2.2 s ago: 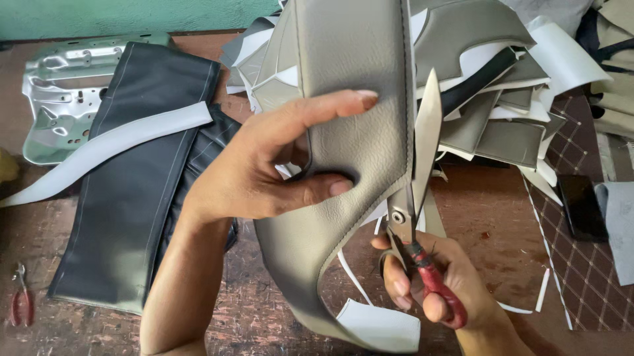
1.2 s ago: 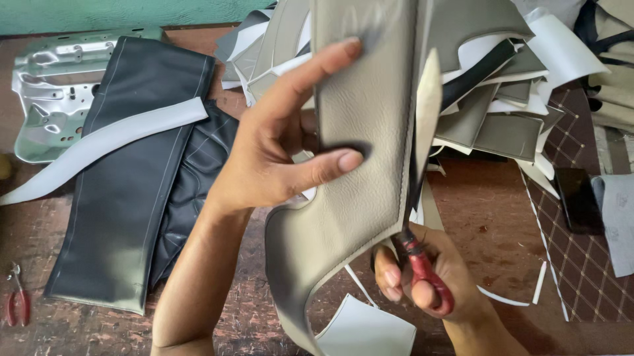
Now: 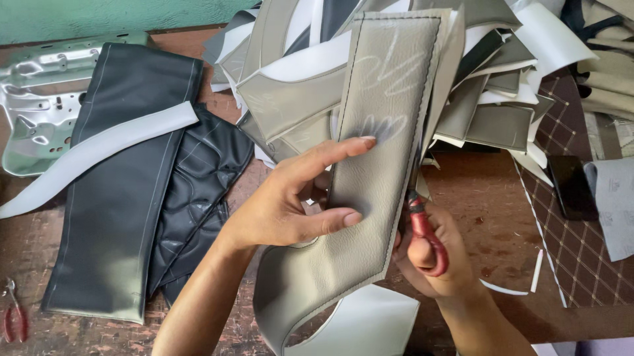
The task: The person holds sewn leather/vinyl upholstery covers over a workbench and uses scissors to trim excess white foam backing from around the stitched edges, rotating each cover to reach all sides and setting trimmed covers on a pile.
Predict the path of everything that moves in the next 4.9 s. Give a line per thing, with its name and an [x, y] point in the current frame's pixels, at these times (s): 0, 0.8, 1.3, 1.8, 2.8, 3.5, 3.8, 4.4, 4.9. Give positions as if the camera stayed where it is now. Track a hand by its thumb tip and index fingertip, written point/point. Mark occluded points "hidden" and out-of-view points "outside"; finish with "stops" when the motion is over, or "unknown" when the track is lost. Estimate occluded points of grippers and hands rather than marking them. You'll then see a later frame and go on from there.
red-handled scissors: [416, 183] [400, 152] [370, 154] [362, 173] [440, 166] [501, 208] [506, 218] [482, 216] [410, 200]
grey foam-backed vinyl cover with curved end: [362, 208] [259, 207] [88, 284] [134, 155] stops
grey foam-backed vinyl cover with chalk writing: [297, 97] [297, 97] [297, 97] [297, 97] [297, 97] [297, 97] [402, 55] [322, 99] [333, 167]
long white foam offcut strip: hidden [354, 264] [279, 243] [255, 204] [252, 310] hidden hidden hidden hidden
left hand: [352, 223]/[364, 146] [253, 290]/[240, 203] [82, 221]/[6, 168] [204, 58]/[174, 19] [282, 320]/[277, 303] [372, 76]/[353, 22] [372, 73]/[352, 33] [287, 31]/[285, 27] [302, 138]/[310, 139]
right hand: [431, 251]/[390, 207] [407, 242]/[376, 191] [374, 215]/[360, 184] [350, 215]/[352, 196] [421, 195]/[424, 184] [462, 243]/[476, 223] [468, 252]/[481, 233] [452, 253]/[461, 231] [393, 249]/[397, 213]

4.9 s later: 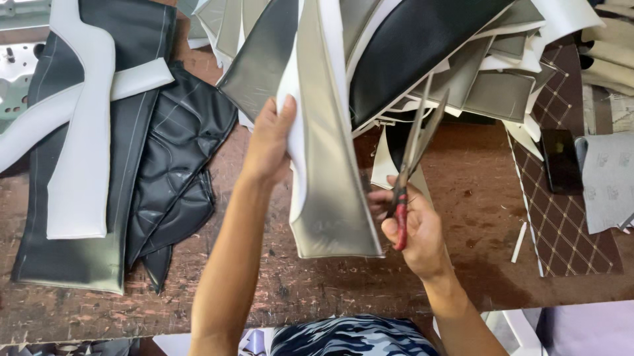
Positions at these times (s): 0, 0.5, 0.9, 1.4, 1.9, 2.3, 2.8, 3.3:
red-handled scissors: [405, 170] [426, 164] [419, 185] [413, 220] [399, 193] [423, 175] [418, 181] [426, 176]
grey foam-backed vinyl cover with chalk writing: [322, 129] [354, 124] [358, 114] [349, 91] [362, 51] [367, 58] [368, 56] [371, 68]
left hand: [288, 97]/[297, 100] [328, 151]/[341, 116] [339, 126]/[315, 84] [298, 66]/[266, 33] [294, 37]/[259, 27] [298, 52]/[267, 38] [296, 51]/[272, 39] [305, 65]/[283, 51]
right hand: [384, 222]/[391, 184] [394, 205]/[412, 175] [398, 232]/[397, 205] [431, 284]/[393, 233] [409, 249]/[372, 206] [450, 246]/[390, 195] [425, 255]/[387, 204] [429, 250]/[394, 197]

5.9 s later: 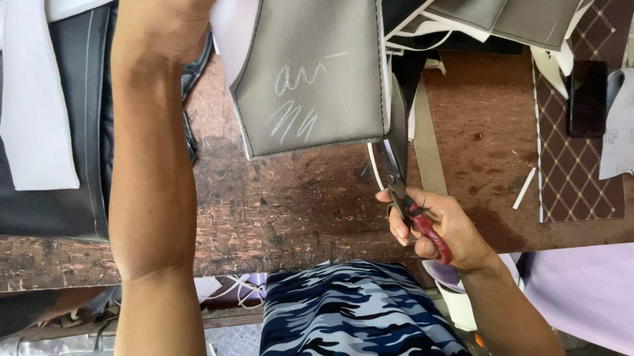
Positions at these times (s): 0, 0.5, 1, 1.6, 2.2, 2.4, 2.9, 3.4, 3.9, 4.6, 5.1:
red-handled scissors: [394, 181] [396, 181] [395, 178] [401, 194] [410, 202] [410, 207] [406, 204] [405, 202] [408, 200] [396, 214] [449, 177]
grey foam-backed vinyl cover with chalk writing: hidden hidden [322, 51] [340, 55] [337, 67] [338, 71] [341, 83] [343, 89] [348, 98] [342, 108] [439, 28]
right hand: [425, 250]/[377, 197] [408, 248]/[382, 201] [422, 248]/[378, 200] [425, 243]/[379, 196] [423, 239]/[379, 200] [421, 240]/[376, 206] [420, 236]/[375, 205] [414, 236]/[376, 200] [405, 225]/[380, 185] [387, 255]/[373, 208] [468, 233]/[401, 175]

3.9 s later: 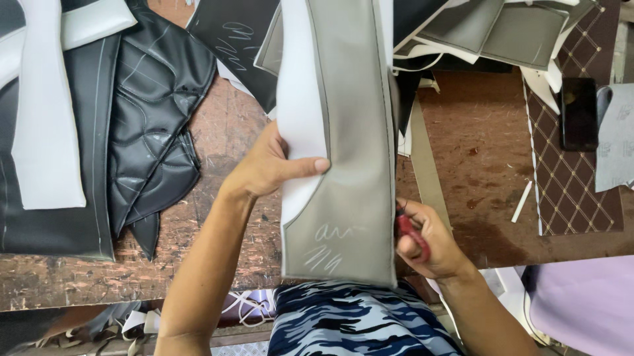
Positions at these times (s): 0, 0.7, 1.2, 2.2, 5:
red-handled scissors: [402, 218] [392, 231] [439, 196] [464, 171] [430, 166]
grey foam-backed vinyl cover with chalk writing: [342, 124] [337, 132] [415, 72] [433, 53] hidden
left hand: [326, 167]/[333, 129] [272, 48]/[330, 44] outside outside unknown
right hand: [400, 243]/[375, 203] [384, 271]/[369, 224] [456, 251]/[395, 194] [466, 231]/[425, 184] [448, 248]/[416, 181]

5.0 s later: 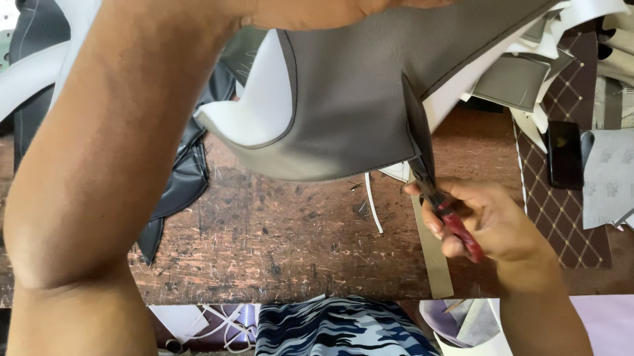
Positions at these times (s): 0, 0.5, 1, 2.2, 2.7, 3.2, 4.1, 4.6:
red-handled scissors: [424, 178] [440, 171] [446, 176] [467, 228] [454, 222] [455, 176] [486, 153] [485, 141]
grey foam-backed vinyl cover with chalk writing: hidden hidden [403, 76] [478, 68] [461, 77] [432, 94] [463, 126] [429, 136]
right hand: [438, 250]/[412, 191] [455, 244]/[416, 181] [456, 244]/[417, 176] [454, 231]/[430, 192] [445, 220]/[427, 173] [434, 219]/[418, 169] [448, 194]/[430, 161] [460, 201]/[437, 163]

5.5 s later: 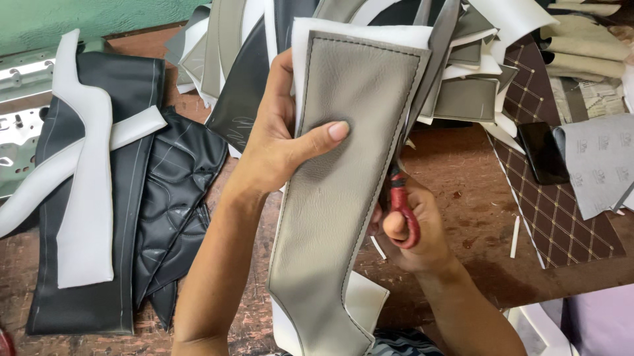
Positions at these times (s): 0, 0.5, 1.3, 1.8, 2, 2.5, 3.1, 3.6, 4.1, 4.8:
red-handled scissors: [398, 173] [375, 193] [368, 210] [371, 214] [371, 218] [358, 194] [384, 200] [384, 246] [373, 251] [376, 259]
grey foam-backed vinyl cover with chalk writing: [332, 188] [273, 152] [270, 173] [281, 186] [282, 186] [299, 175] [280, 164] [279, 165] [279, 166] [286, 172]
left hand: [344, 130]/[316, 53] [272, 152]/[289, 56] [266, 181]/[302, 94] [276, 200]/[322, 121] [277, 197]/[321, 108] [227, 184]/[253, 195] [208, 151]/[216, 133] unknown
right hand: [398, 223]/[374, 198] [427, 255]/[363, 220] [402, 280]/[359, 237] [397, 277]/[354, 231] [393, 274]/[354, 233] [358, 259]/[349, 214] [382, 266]/[374, 224] [421, 313]/[373, 265] [398, 309]/[365, 271] [397, 304]/[351, 263]

